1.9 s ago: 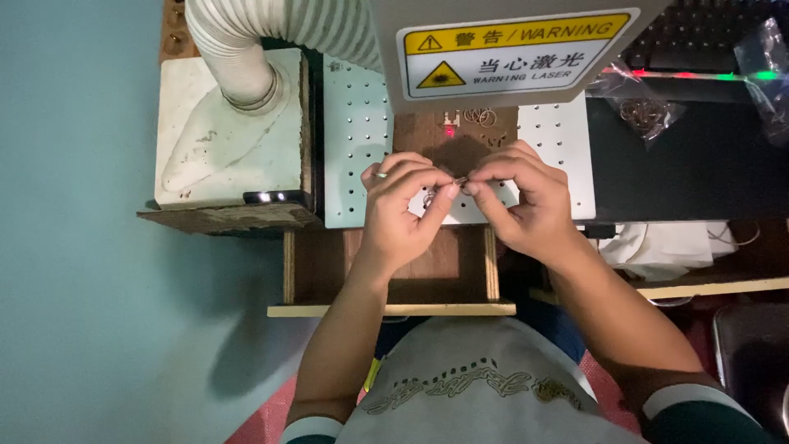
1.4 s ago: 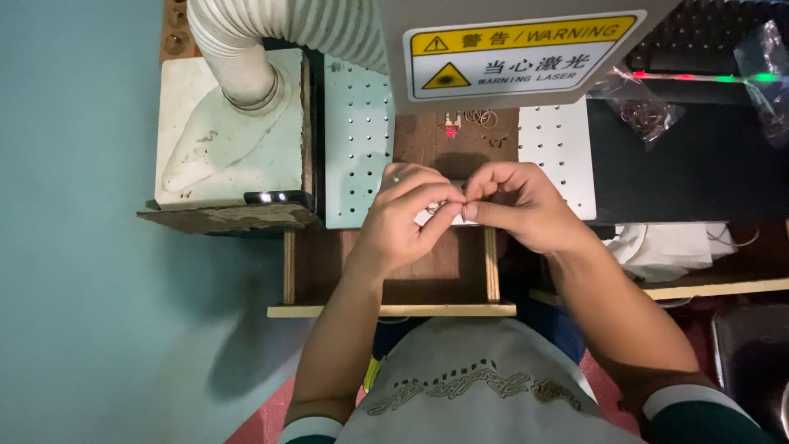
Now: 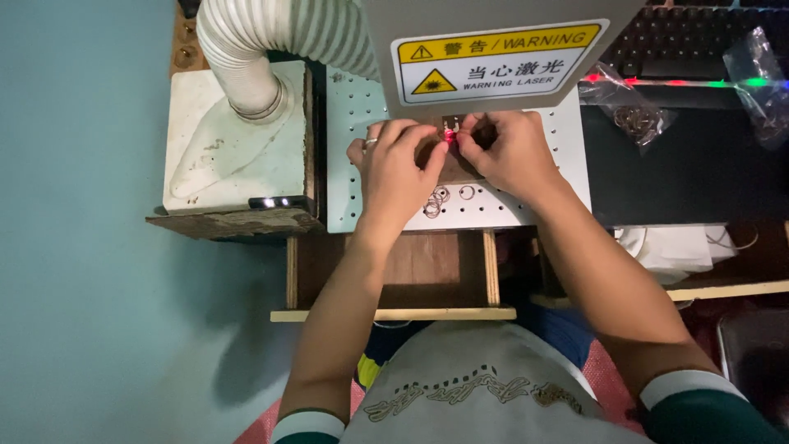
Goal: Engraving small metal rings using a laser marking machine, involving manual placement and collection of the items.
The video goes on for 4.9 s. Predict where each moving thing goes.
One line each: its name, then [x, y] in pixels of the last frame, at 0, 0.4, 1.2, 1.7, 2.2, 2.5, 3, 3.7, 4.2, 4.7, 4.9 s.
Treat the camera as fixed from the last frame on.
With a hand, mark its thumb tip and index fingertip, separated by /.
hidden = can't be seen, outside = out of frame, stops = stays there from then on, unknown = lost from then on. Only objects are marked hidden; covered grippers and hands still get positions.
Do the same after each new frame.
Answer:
left hand: [443, 146]/[432, 134] [441, 141]/[440, 138] [433, 173]/[404, 139] [423, 196]/[396, 144] [418, 191]/[394, 141] stops
right hand: [462, 138]/[467, 135] [461, 134]/[470, 140] [505, 151]/[523, 133] [497, 191]/[509, 135] [495, 189]/[508, 137] [491, 187]/[506, 138] [494, 187]/[507, 141] stops

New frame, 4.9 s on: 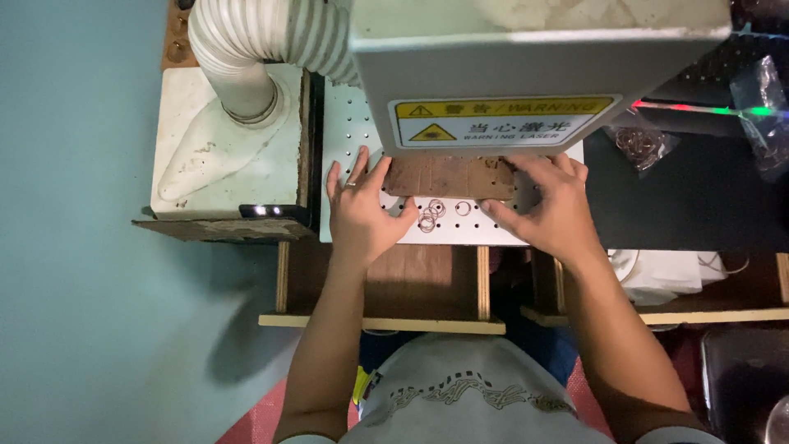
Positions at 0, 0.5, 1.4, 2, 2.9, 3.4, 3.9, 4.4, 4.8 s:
small metal ring: [462, 208] [462, 208] [462, 208] [463, 209] [472, 248] [474, 253] [470, 251] [460, 177] [449, 149]
left hand: [407, 204]/[388, 157] [407, 202]/[386, 153] [407, 204]/[385, 154] [402, 201]/[384, 153] [476, 264]/[477, 264] [472, 273]/[474, 259] [465, 267]/[464, 250] [449, 195]/[447, 183] [436, 158]/[435, 145]
right hand: [487, 208]/[506, 163] [498, 204]/[520, 160] [457, 150]/[453, 143] [481, 219]/[476, 219] [481, 241]/[477, 235] [477, 251]/[481, 239] [471, 244]/[488, 246] [470, 178]/[472, 178] [463, 150]/[461, 146]

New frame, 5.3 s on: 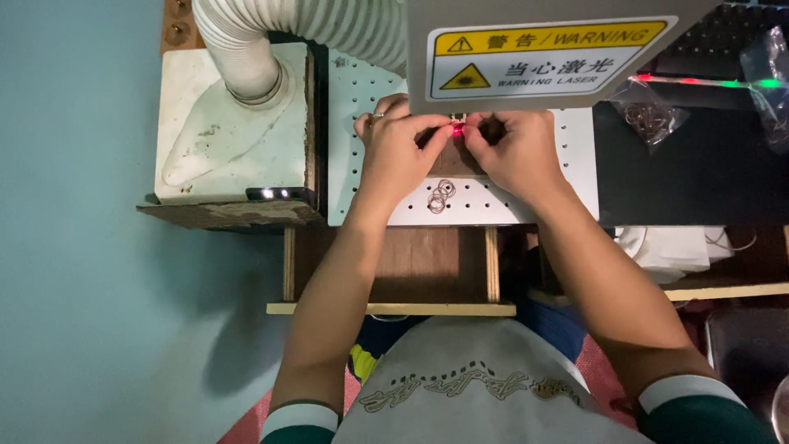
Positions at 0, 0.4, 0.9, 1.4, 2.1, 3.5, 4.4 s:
left hand: [447, 131]/[446, 126] [446, 129]/[446, 126] [423, 189]/[390, 125] [421, 181]/[395, 127] [420, 183]/[397, 131] [419, 186]/[392, 128] [412, 176]/[394, 134]
right hand: [474, 129]/[473, 128] [471, 129]/[472, 127] [504, 179]/[524, 131] [503, 183]/[514, 137] [501, 186]/[515, 142] [503, 187]/[523, 135] [483, 113]/[483, 106]

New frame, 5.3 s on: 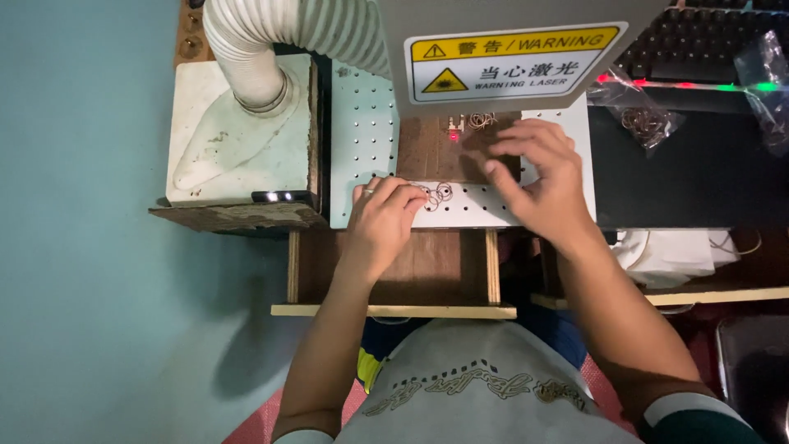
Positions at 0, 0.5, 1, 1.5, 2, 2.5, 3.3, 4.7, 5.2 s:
small metal ring: [424, 195] [429, 196] [428, 196] [430, 196] [437, 214] [445, 200] [457, 130] stops
left hand: [424, 200]/[420, 200] [422, 204]/[419, 201] [419, 201]/[420, 199] [424, 196]/[422, 191] [439, 210]/[427, 208] [448, 211]/[445, 200] [436, 159]/[429, 151] [445, 152]/[444, 132] [442, 149]/[439, 122]
right hand: [488, 160]/[491, 151] [468, 183]/[468, 175] [464, 188]/[462, 182] [458, 193]/[458, 190] [444, 208]/[433, 209] [448, 199]/[448, 199] [469, 139]/[465, 133] [464, 134]/[459, 126] [468, 133]/[469, 133]

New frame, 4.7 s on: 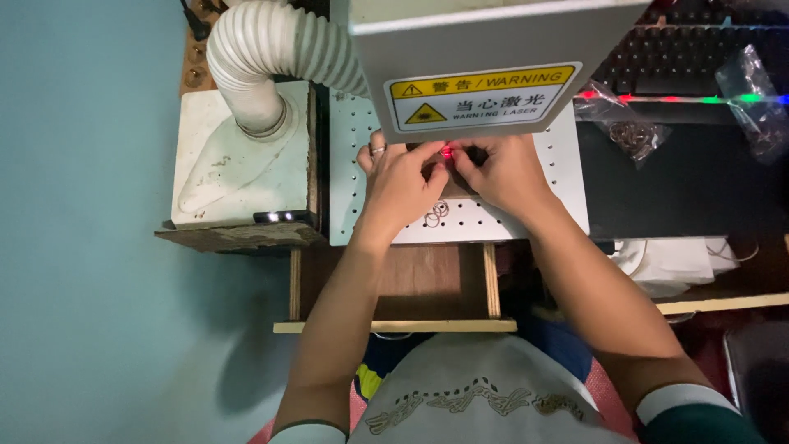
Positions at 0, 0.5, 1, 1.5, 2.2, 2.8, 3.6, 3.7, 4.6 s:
left hand: [439, 169]/[438, 150] [437, 166]/[433, 140] [435, 157]/[434, 148] [417, 201]/[388, 154] [410, 201]/[392, 159] stops
right hand: [457, 151]/[452, 144] [461, 150]/[462, 151] [464, 150]/[460, 148] [491, 179]/[509, 146] [488, 204]/[501, 159] [488, 204]/[502, 162] [489, 203]/[502, 160] [487, 202]/[501, 160] [508, 182]/[524, 145]

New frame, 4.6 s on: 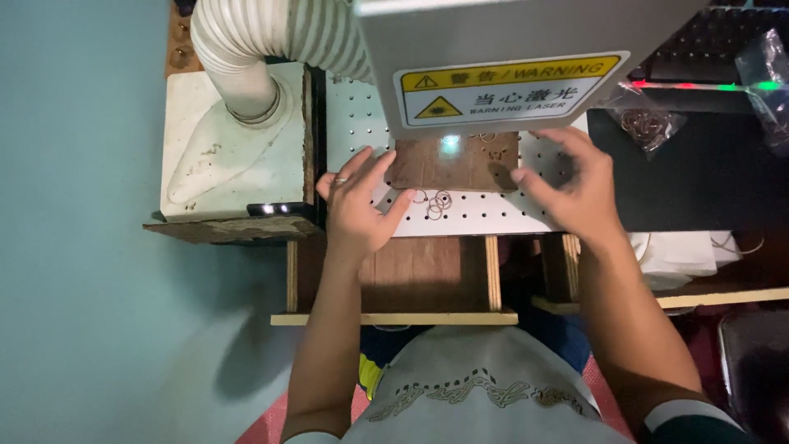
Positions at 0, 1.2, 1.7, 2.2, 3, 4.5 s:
small metal ring: [419, 196] [416, 202] [446, 222] [455, 223] [458, 151] [450, 141]
left hand: [410, 195]/[391, 155] [411, 209]/[416, 205] [442, 228]/[438, 222] [464, 236]/[447, 214] [429, 177]/[415, 161] [439, 151]/[425, 137]
right hand: [513, 175]/[531, 136] [485, 169]/[487, 162] [451, 223]/[452, 221] [459, 217]/[455, 222] [476, 155]/[472, 152] [473, 143]/[475, 137]

